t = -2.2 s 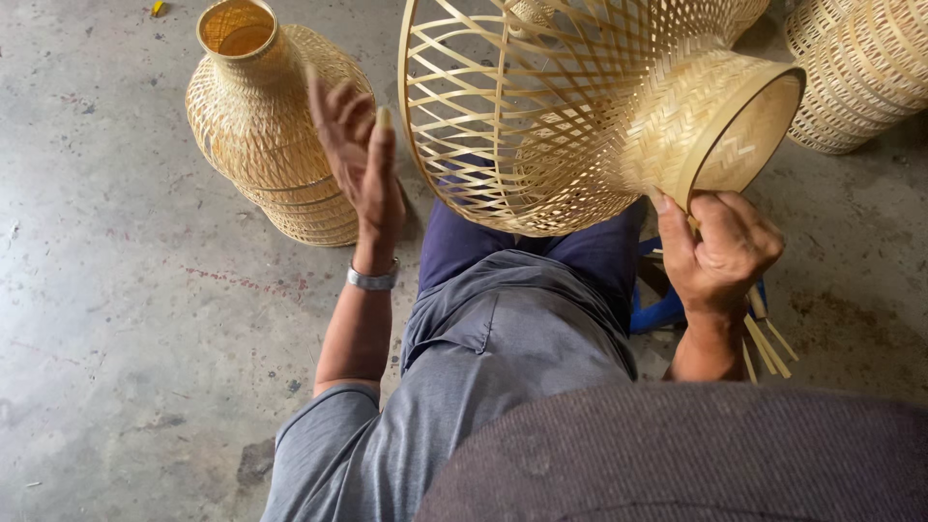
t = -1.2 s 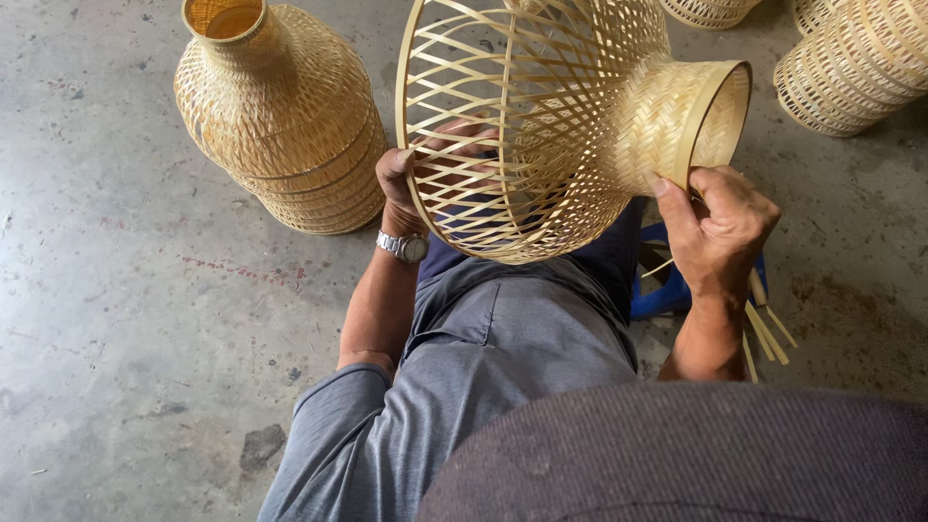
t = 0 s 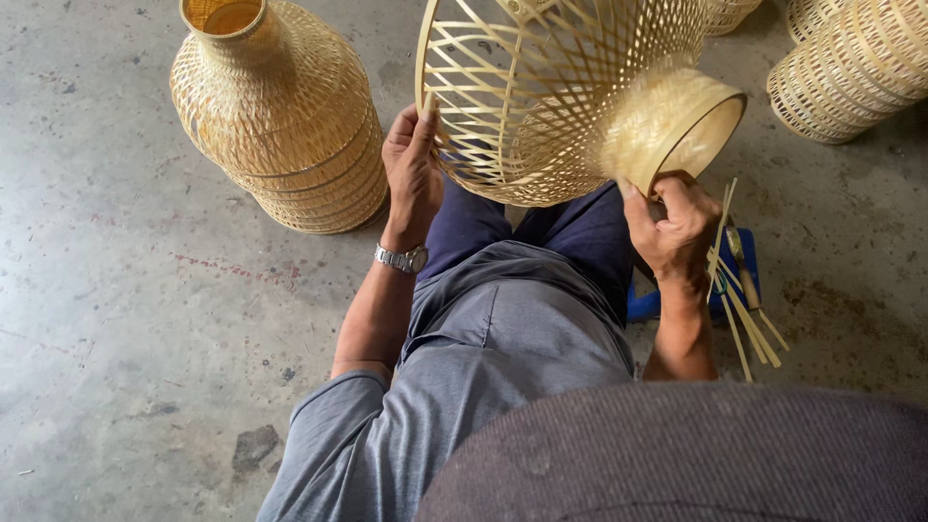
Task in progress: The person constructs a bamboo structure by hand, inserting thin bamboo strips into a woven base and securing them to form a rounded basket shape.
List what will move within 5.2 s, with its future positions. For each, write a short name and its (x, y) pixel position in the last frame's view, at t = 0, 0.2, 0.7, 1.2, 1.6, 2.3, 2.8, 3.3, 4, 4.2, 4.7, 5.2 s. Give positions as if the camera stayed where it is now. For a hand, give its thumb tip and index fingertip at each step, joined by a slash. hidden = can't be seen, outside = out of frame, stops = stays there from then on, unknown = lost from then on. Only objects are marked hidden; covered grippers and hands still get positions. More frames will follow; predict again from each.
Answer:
open-weave bamboo basket with narrow neck: (573, 87) (572, 87) (579, 84) (578, 85) (584, 83) (572, 104) (555, 120) (551, 124) (552, 122) (558, 118) (572, 107) (567, 109)
left hand: (425, 114)/(435, 104) (434, 118)/(441, 106) (432, 121)/(448, 104) (425, 125)/(438, 106) (424, 128)/(439, 105) (506, 152)/(482, 112) (498, 166)/(487, 133) (491, 169)/(476, 139) (477, 150)/(464, 124) (482, 151)/(462, 131) (501, 156)/(478, 129) (496, 162)/(490, 128)
right hand: (629, 179)/(650, 200) (623, 178)/(643, 196) (647, 163)/(653, 175) (632, 174)/(647, 195) (640, 176)/(650, 188) (628, 187)/(641, 195) (616, 192)/(630, 205) (613, 193)/(631, 210) (610, 198)/(628, 210) (606, 198)/(624, 210) stops

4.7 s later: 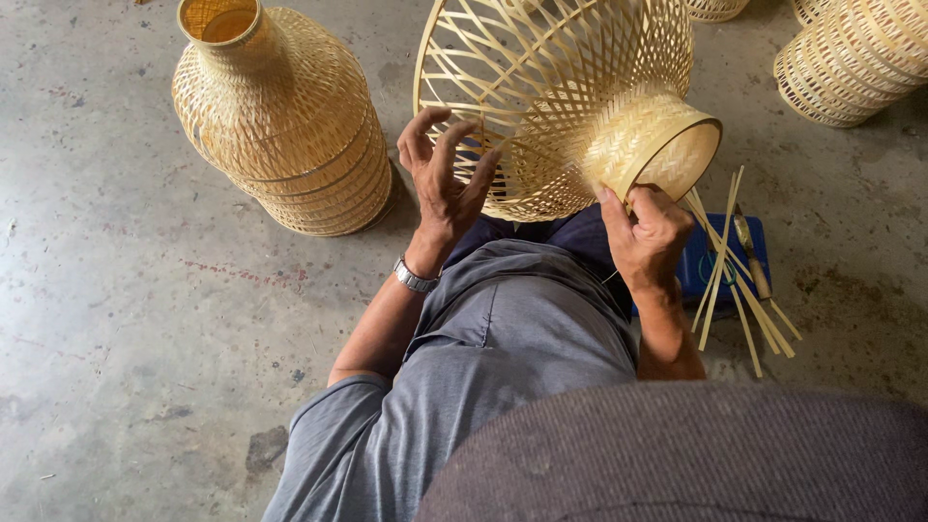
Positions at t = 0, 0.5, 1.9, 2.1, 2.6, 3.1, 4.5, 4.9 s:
open-weave bamboo basket with narrow neck: (566, 101) (561, 103) (565, 123) (565, 125) (555, 127) stops
left hand: (497, 154)/(472, 128) (492, 160)/(484, 126) (510, 167)/(499, 135) (513, 166)/(500, 135) (509, 171)/(497, 142) stops
right hand: (602, 187)/(623, 205) (603, 189)/(621, 209) (605, 245)/(613, 241) (648, 197)/(655, 181) (531, 133)/(515, 107) (529, 142)/(516, 107) (531, 156)/(520, 111) (532, 155)/(522, 118)

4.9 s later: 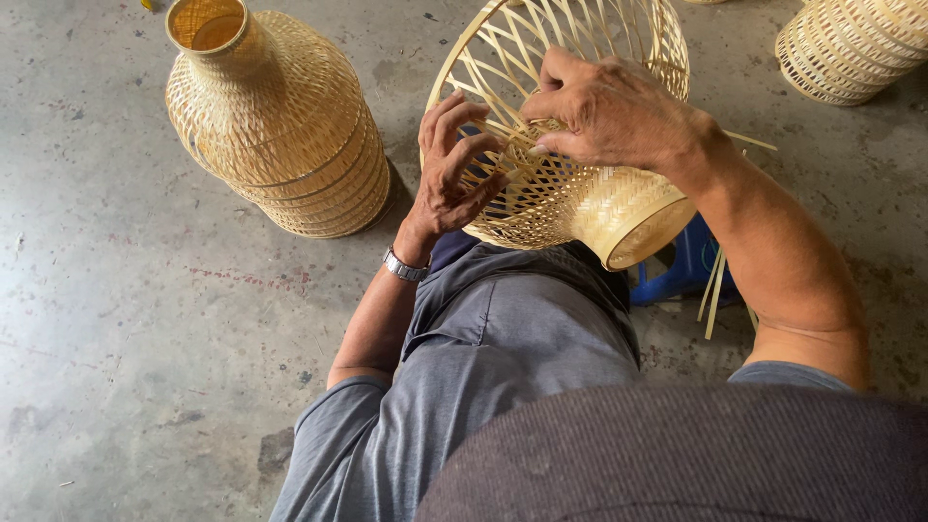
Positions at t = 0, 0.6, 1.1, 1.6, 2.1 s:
right hand: (537, 154)/(525, 117) (537, 157)/(527, 122) (533, 159)/(530, 117) (595, 136)/(601, 129) (663, 209)/(686, 214)

